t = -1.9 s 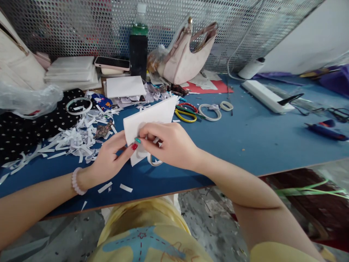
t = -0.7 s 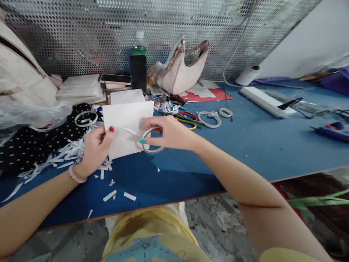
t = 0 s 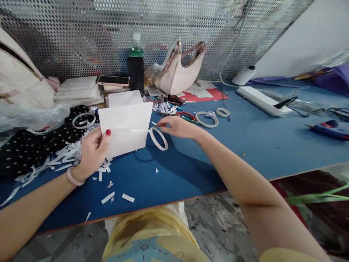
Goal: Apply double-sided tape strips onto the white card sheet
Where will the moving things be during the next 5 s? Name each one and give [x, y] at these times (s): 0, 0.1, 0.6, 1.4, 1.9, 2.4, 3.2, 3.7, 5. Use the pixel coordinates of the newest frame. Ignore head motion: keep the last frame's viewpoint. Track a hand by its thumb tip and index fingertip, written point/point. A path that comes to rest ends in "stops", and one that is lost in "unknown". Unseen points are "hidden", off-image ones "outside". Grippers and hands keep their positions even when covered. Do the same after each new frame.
white card sheet: [126, 130] [126, 130] [128, 129] [128, 127] [128, 128] [125, 126] [142, 154] [145, 160] [157, 172]
double-sided tape roll: [159, 138] [158, 138] [161, 141] [167, 146] [168, 152] [171, 145] [189, 156] [191, 161] [198, 152]
left hand: [109, 130]/[113, 139] [109, 130]/[113, 138] [109, 131]/[108, 143] [112, 131]/[109, 139] [112, 131]/[109, 136] [113, 129]/[114, 127] [132, 151]/[119, 129] [137, 172]/[133, 150] [131, 185]/[142, 174]
right hand: [159, 128]/[157, 131] [156, 128]/[148, 128] [156, 133]/[153, 134] [151, 135]/[157, 144] [151, 141]/[161, 148] [159, 129]/[159, 137] [169, 145]/[166, 142] [171, 149]/[171, 149] [169, 149]/[176, 150]

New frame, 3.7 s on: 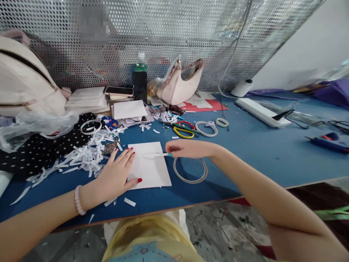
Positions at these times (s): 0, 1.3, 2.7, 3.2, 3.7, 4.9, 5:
white card sheet: [147, 165] [157, 176] [156, 169] [155, 166] [154, 167] [159, 172] [161, 160]
double-sided tape roll: [190, 168] [201, 163] [195, 161] [196, 162] [196, 164] [188, 153] [186, 142]
left hand: [139, 177]/[136, 155] [133, 189]/[144, 179] [133, 189]/[144, 181] [135, 183]/[144, 181] [135, 180]/[143, 181] [132, 162]/[140, 159] [128, 153]/[135, 155]
right hand: [172, 156]/[172, 156] [169, 156]/[177, 157] [167, 154]/[174, 154] [167, 154]/[174, 155] [168, 155]/[174, 155] [172, 139]/[173, 146] [171, 131]/[174, 136]

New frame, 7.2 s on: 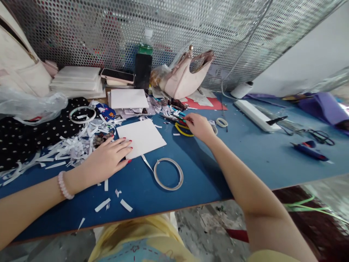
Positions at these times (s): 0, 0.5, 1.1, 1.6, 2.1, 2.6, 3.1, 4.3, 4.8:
green craft knife: [183, 124] [156, 151] [155, 152] [155, 150] [161, 148] [157, 146] [157, 147] [192, 127] [192, 127]
left hand: [130, 159]/[133, 150] [129, 159]/[136, 151] [129, 160]/[138, 154] [130, 159]/[137, 154] [129, 159]/[137, 154] [126, 161]/[147, 156] [127, 162]/[145, 160] [130, 166]/[143, 164] [129, 167]/[143, 165]
right hand: [187, 122]/[183, 121] [156, 150]/[161, 151] [156, 150]/[159, 151] [161, 147]/[161, 149] [165, 146]/[162, 146] [160, 145]/[154, 145] [161, 145]/[154, 146] [157, 147]/[156, 148] [155, 158]/[155, 161]

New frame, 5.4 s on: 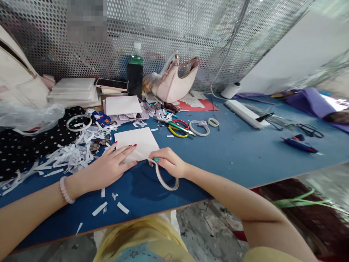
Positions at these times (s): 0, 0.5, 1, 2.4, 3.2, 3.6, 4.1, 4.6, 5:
white card sheet: [136, 145] [136, 146] [135, 141] [147, 167] stops
double-sided tape roll: [167, 175] [170, 163] [172, 165] [177, 167] [187, 151] [184, 156] stops
white tape strip: hidden hidden hidden hidden [168, 160] [144, 159] [144, 157] [145, 156] [151, 152]
left hand: [123, 166]/[138, 162] [124, 163]/[132, 154] [117, 154]/[134, 155] [149, 151]/[143, 154] [131, 163]/[135, 165] [135, 161]/[143, 162] [136, 156]/[140, 160] [138, 154]/[141, 155] [132, 147]/[135, 143]
right hand: [154, 160]/[153, 168] [159, 148]/[161, 151] [158, 149]/[160, 153] [160, 155]/[161, 163] [180, 135]/[183, 142] [148, 161]/[145, 160] [151, 159]/[147, 160] [150, 158]/[147, 158] [155, 150]/[151, 152]

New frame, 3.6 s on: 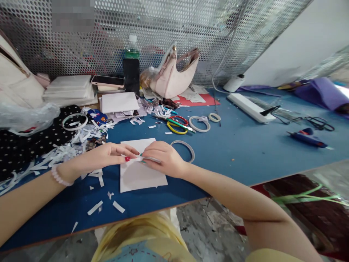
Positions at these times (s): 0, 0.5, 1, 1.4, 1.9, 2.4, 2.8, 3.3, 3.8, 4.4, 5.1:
white card sheet: [142, 165] [142, 165] [142, 165] [141, 166] [144, 176] [144, 180] stops
white tape strip: [140, 158] [139, 156] [140, 155] [147, 150] [136, 169] [131, 174] stops
left hand: [129, 160]/[138, 161] [131, 156]/[136, 159] [133, 153]/[137, 153] [127, 146]/[132, 141] [126, 161]/[132, 155] [127, 167]/[132, 159] [127, 167]/[134, 159] [126, 168]/[134, 160] [125, 166]/[134, 159] [115, 167]/[124, 177] [113, 172]/[122, 180]
right hand: [143, 160]/[141, 159] [146, 158]/[143, 159] [146, 156]/[142, 157] [151, 148]/[147, 151] [139, 167]/[138, 170] [134, 172]/[133, 176] stops

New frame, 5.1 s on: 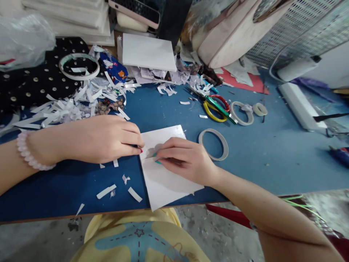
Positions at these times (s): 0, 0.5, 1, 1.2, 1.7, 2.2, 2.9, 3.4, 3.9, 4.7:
white tape strip: [152, 159] [152, 159] [152, 158] [152, 159] [154, 160] [168, 161] [165, 161] [159, 157] [160, 147] [153, 158]
left hand: [128, 151]/[140, 163] [127, 151]/[142, 163] [126, 154]/[143, 169] [125, 152]/[144, 166] [127, 152]/[142, 166] [130, 156]/[143, 164] [129, 155]/[146, 164] [149, 158]/[148, 163] [143, 152]/[138, 163] [133, 151]/[149, 153]
right hand: [159, 158]/[153, 162] [159, 158]/[153, 161] [159, 158]/[155, 160] [159, 158]/[154, 160] [160, 159]/[157, 163] [165, 158]/[163, 164] [161, 160]/[158, 163] [163, 159]/[158, 161] [168, 149]/[161, 150] [162, 157]/[155, 161]

